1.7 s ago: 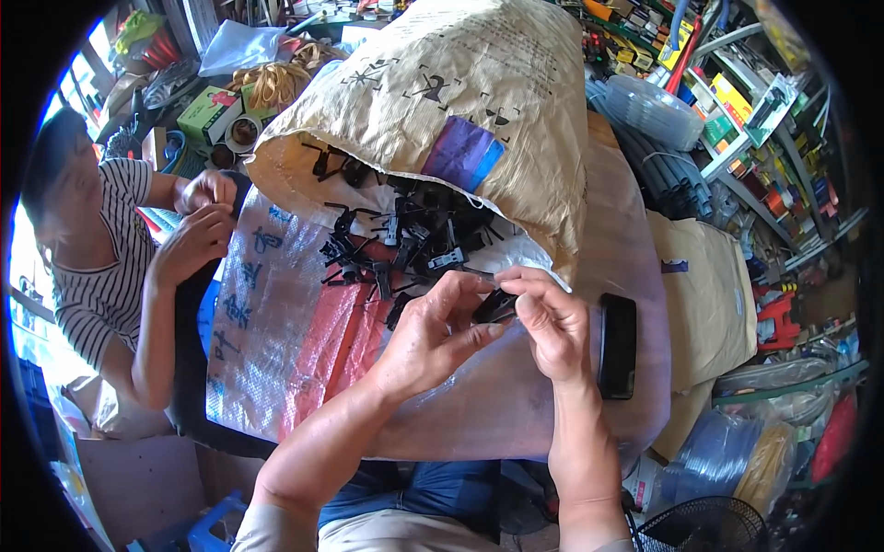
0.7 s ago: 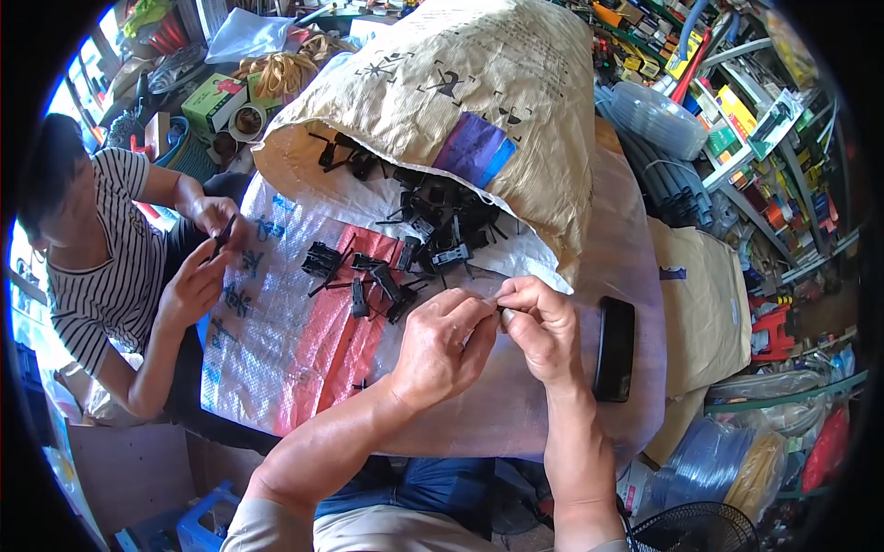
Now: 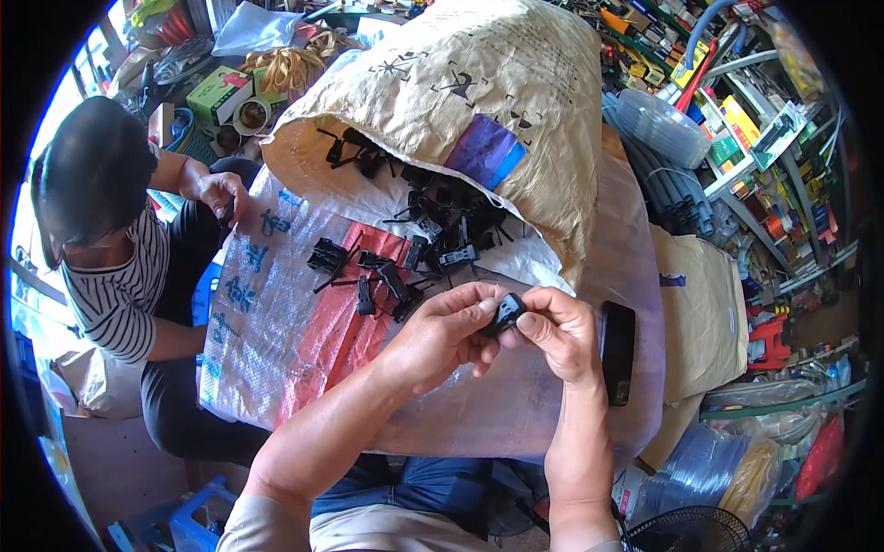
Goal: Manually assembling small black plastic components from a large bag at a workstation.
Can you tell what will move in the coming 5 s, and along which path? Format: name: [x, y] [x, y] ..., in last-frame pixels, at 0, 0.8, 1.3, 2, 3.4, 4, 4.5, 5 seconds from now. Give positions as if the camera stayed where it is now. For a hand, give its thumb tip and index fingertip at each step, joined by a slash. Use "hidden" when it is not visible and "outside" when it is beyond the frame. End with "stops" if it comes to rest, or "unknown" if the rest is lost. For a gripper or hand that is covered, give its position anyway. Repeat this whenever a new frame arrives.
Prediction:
black plastic component: [506, 312] [490, 325] hidden hidden hidden hidden hidden [383, 271]
black plastic component: [457, 255] [457, 255] [457, 255] [454, 278] [466, 283] [456, 302] [468, 316] hidden
left hand: [487, 299]/[508, 297] [497, 339]/[496, 307] [395, 267]/[363, 263] [444, 289]/[429, 266] [472, 299]/[490, 278] [496, 307]/[493, 295] [488, 314]/[486, 305] [372, 226]/[386, 231]
right hand: [522, 318]/[515, 312] [506, 333]/[502, 329] [507, 296]/[507, 286] [459, 332]/[464, 316] [489, 319]/[489, 306] [504, 308]/[503, 298] [509, 314]/[504, 301] [465, 319]/[470, 290]

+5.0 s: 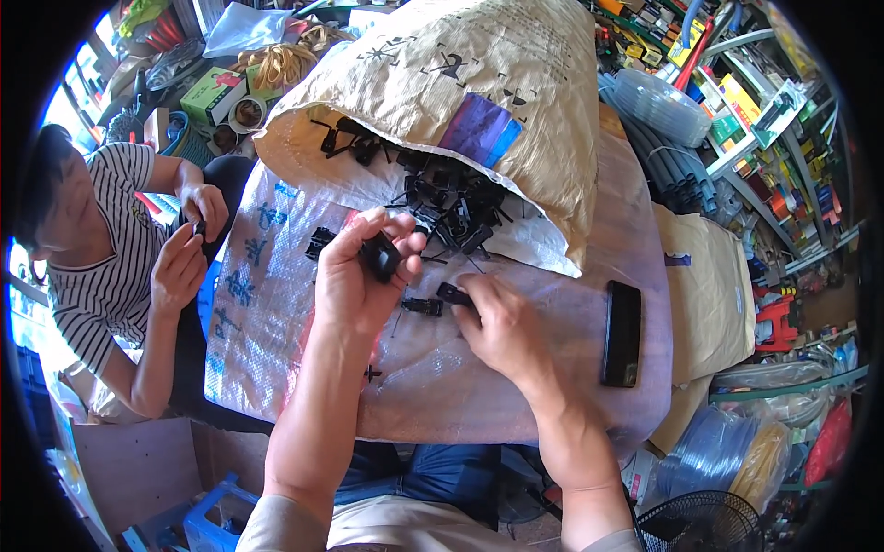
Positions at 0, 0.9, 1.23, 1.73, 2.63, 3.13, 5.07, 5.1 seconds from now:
black plastic component: [378, 257] hidden hidden hidden hidden [394, 270] hidden hidden
black plastic component: [453, 294] [497, 285] [462, 291] [467, 296] [473, 295] hidden hidden hidden
black plastic component: [423, 306] [423, 306] [423, 306] [423, 306] [423, 306] [423, 306] [493, 284] [493, 285]
left hand: [365, 211]/[380, 216] [494, 302]/[490, 272] [488, 289]/[488, 274] [489, 292]/[483, 285] [482, 311]/[483, 277] [394, 229]/[421, 201] [487, 281]/[485, 282] [488, 284]/[487, 284]
right hand: [465, 302]/[469, 272] [524, 261]/[508, 279] [507, 285]/[501, 272] [508, 292]/[499, 280] [496, 302]/[494, 302] [460, 305]/[467, 283] [504, 291]/[498, 271] [504, 292]/[500, 278]

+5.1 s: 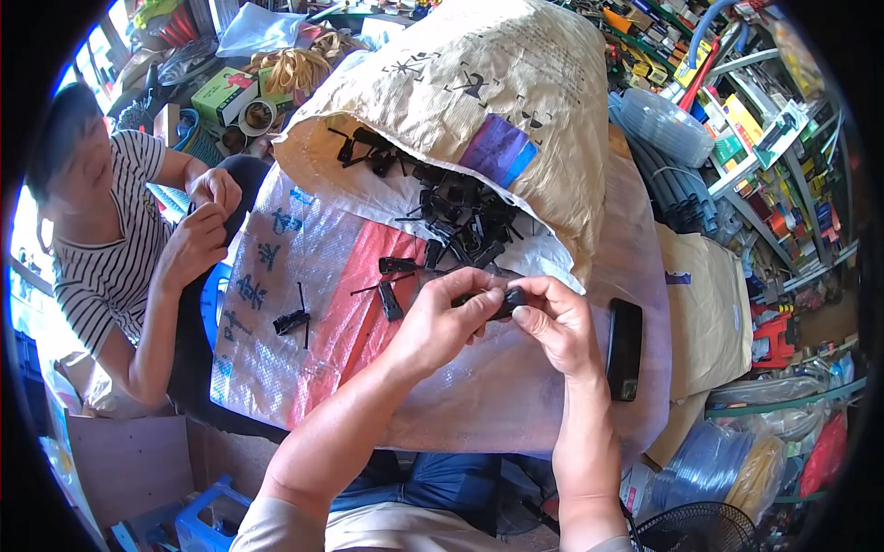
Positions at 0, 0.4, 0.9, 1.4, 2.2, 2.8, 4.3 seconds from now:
black plastic component: [507, 299] [502, 315] [501, 321] hidden hidden hidden hidden
black plastic component: hidden hidden hidden [495, 256] [479, 277] [476, 294] [444, 253]
left hand: [504, 298]/[501, 298] [518, 331]/[517, 312] [505, 338]/[508, 309] [425, 235]/[443, 227] [495, 291]/[489, 265] [491, 297]/[490, 282] [422, 236]/[454, 222]
right hand: [518, 307]/[514, 293] [526, 321]/[525, 325] [517, 326]/[512, 331] [493, 262]/[511, 249] [518, 273]/[504, 260] [512, 291]/[505, 280] [504, 267]/[511, 241]

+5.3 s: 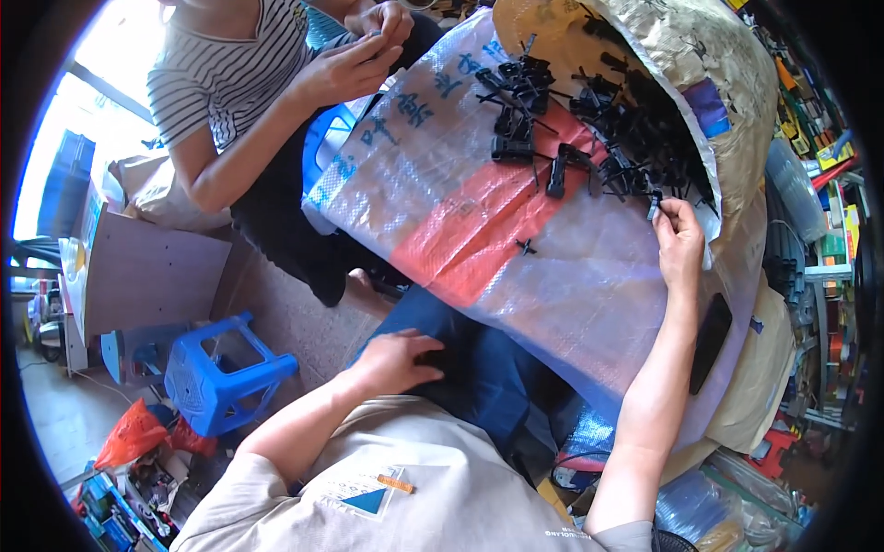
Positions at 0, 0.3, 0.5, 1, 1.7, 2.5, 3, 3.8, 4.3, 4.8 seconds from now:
black plastic component: [655, 210] [655, 208] [656, 210] [678, 213] [677, 204] [675, 212] [658, 234] hidden hidden hidden
black plastic component: hidden hidden hidden hidden hidden hidden hidden [662, 201] [672, 202] [675, 216]
left hand: [433, 369]/[436, 344] [460, 364]/[459, 353] [430, 310]/[434, 306] [473, 277]/[483, 266] [674, 206]/[676, 193] [674, 194]/[673, 203] [655, 246]/[652, 233] [652, 187]/[645, 179] [670, 196]/[664, 178] [676, 218]/[677, 209]
right hand: [657, 209]/[658, 205] [656, 210]/[658, 207] [657, 210]/[659, 208] [685, 210]/[686, 196] [681, 217]/[680, 203] [682, 228]/[680, 213] [670, 246]/[664, 246] [683, 220]/[674, 231] [680, 221]/[668, 237] [684, 222]/[675, 228]

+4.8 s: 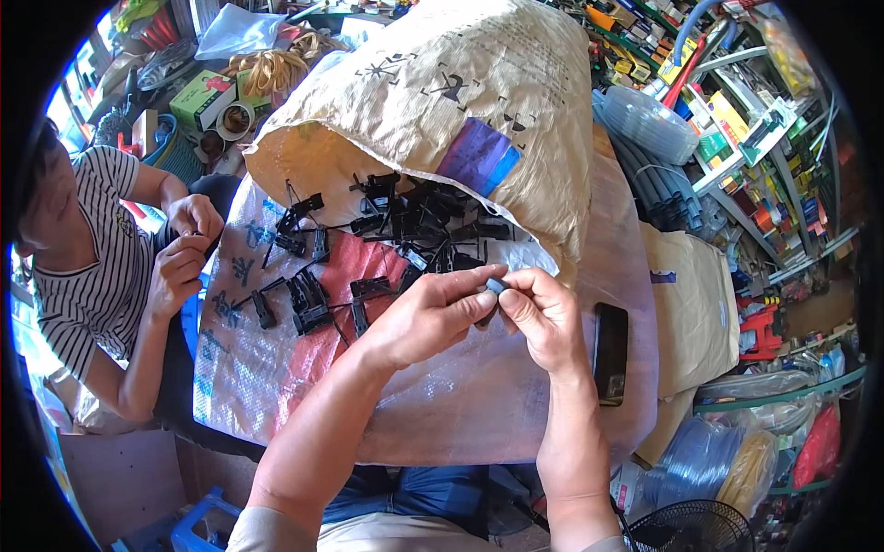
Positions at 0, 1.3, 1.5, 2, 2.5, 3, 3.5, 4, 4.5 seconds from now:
black plastic component: hidden [440, 326] [438, 341] [425, 319] [412, 298] [400, 277] hidden hidden hidden
black plastic component: hidden [497, 262] [487, 293] [485, 284] [466, 294] hidden hidden hidden hidden
black plastic component: hidden hidden hidden hidden hidden [480, 264] [478, 267] [482, 291] [469, 257]
left hand: [492, 294]/[500, 272] [469, 292]/[482, 309] [470, 320]/[486, 345] [493, 297]/[492, 269] [481, 290]/[480, 281] [400, 231]/[411, 228] [475, 272]/[470, 255] [484, 304]/[483, 285] [467, 267]/[476, 271]
right hand: [504, 292]/[501, 297] [505, 293]/[514, 248] [516, 301]/[505, 265] [514, 284]/[506, 274] [504, 287]/[497, 276] [505, 285]/[505, 272] [511, 297]/[498, 295] [501, 297]/[502, 298] [494, 292]/[496, 285]

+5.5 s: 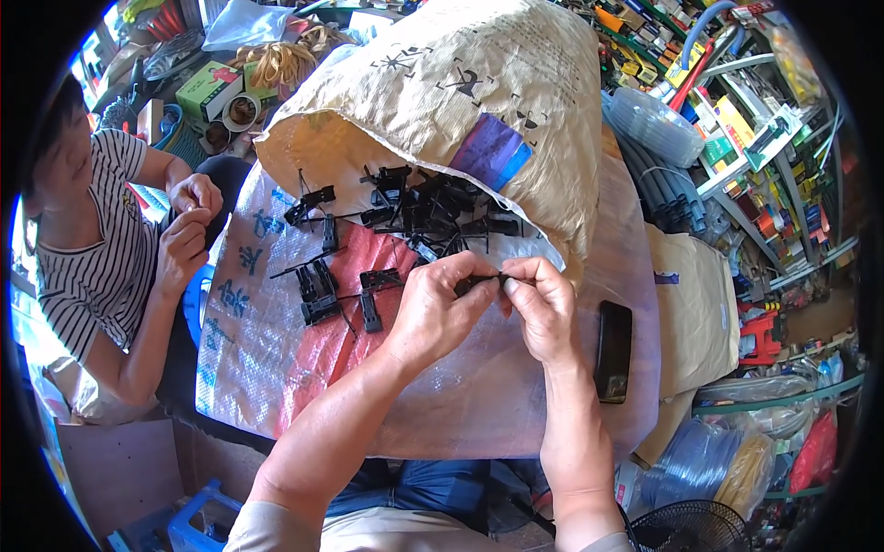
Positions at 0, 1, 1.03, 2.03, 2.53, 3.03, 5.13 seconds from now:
black plastic component: hidden [503, 255] [507, 255] [472, 290] [507, 276] [482, 278] hidden
black plastic component: hidden [456, 301] [456, 301] hidden hidden hidden [484, 290]
left hand: [490, 287]/[489, 278] [426, 227]/[427, 233] [429, 229]/[430, 234] [492, 284]/[489, 278] [495, 277]/[495, 271] [486, 293]/[493, 267] [502, 294]/[492, 283]
right hand: [510, 282]/[506, 277] [501, 270]/[508, 247] [505, 270]/[512, 245] [509, 283]/[500, 274] [511, 290]/[509, 287] [497, 299]/[494, 292] [521, 285]/[517, 277]

